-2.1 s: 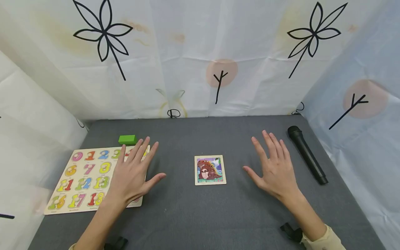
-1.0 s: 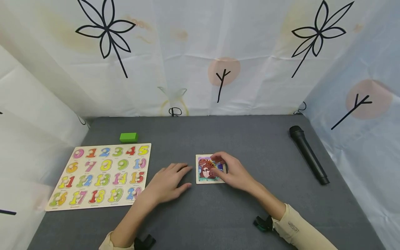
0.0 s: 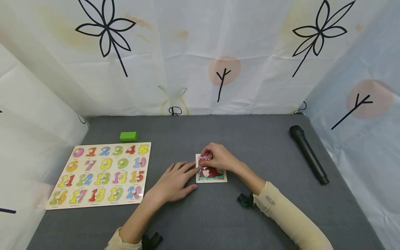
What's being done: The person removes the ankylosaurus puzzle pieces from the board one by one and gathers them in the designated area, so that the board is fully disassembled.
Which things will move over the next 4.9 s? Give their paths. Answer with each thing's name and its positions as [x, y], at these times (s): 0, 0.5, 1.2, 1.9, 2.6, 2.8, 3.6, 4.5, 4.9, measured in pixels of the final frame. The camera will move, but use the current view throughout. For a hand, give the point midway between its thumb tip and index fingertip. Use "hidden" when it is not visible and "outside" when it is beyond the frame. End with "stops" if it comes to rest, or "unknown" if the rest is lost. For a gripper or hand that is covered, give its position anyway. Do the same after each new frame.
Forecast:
pink and red corner puzzle piece: [202, 160] [203, 160] [202, 160] [203, 159] [217, 154] [221, 154] [233, 154] stops
right hand: [200, 161] [200, 161] [199, 161] [200, 158] [214, 154] [219, 153] [231, 153] stops

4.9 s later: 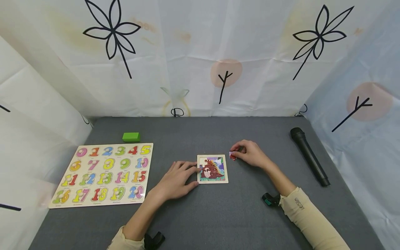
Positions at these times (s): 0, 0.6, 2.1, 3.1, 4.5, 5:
pink and red edge puzzle piece: [211, 160] [211, 160] [211, 161] [211, 160] [218, 157] [231, 153]
right hand: [231, 154] [226, 155] [206, 162] [207, 160] [216, 156] [229, 154]

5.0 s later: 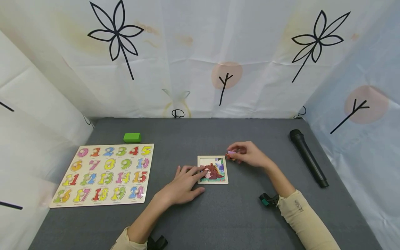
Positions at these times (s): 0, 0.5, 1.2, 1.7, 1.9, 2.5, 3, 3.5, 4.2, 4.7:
pink and red edge puzzle piece: [231, 154] [242, 153] [243, 156] [243, 156] [243, 156] [243, 156] hidden hidden hidden hidden
left hand: [206, 181] [206, 181] [206, 181] [205, 181] [205, 181] [205, 181] [207, 180] [209, 180] [218, 180] [218, 180]
right hand: [229, 154] [239, 153] [242, 155] [241, 155] [242, 155] [242, 155] [236, 156] [226, 159] [216, 163] [216, 164]

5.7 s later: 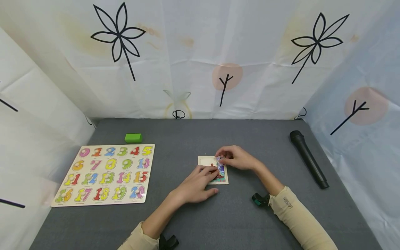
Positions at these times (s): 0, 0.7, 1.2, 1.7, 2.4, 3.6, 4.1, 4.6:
purple and white corner puzzle piece: [220, 160] [237, 154] [249, 154] [255, 155] [254, 157] hidden [254, 157] [254, 157]
left hand: [218, 181] [218, 181] [218, 181] [218, 181] [218, 181] [207, 185] [205, 189] [205, 189]
right hand: [217, 160] [235, 153] [247, 152] [254, 153] [252, 155] [230, 160] [207, 165] [201, 168]

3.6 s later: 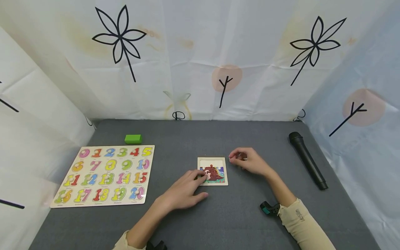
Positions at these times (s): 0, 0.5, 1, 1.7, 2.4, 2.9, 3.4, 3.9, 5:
blue and red edge puzzle piece: [204, 169] [204, 169] [204, 171] [204, 169] [215, 165] [229, 166] [233, 167] stops
right hand: [230, 161] [207, 166] [200, 169] [202, 169] [213, 164] [227, 164] [232, 166] stops

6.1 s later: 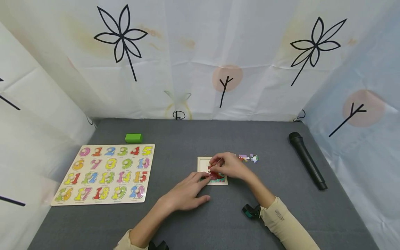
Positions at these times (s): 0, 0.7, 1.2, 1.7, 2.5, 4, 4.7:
dark red center puzzle piece: [212, 169] [212, 170] [211, 169] [212, 170] [216, 169] [246, 167] [246, 168]
right hand: [210, 169] [210, 169] [209, 169] [209, 170] [214, 166] [245, 166] [244, 166]

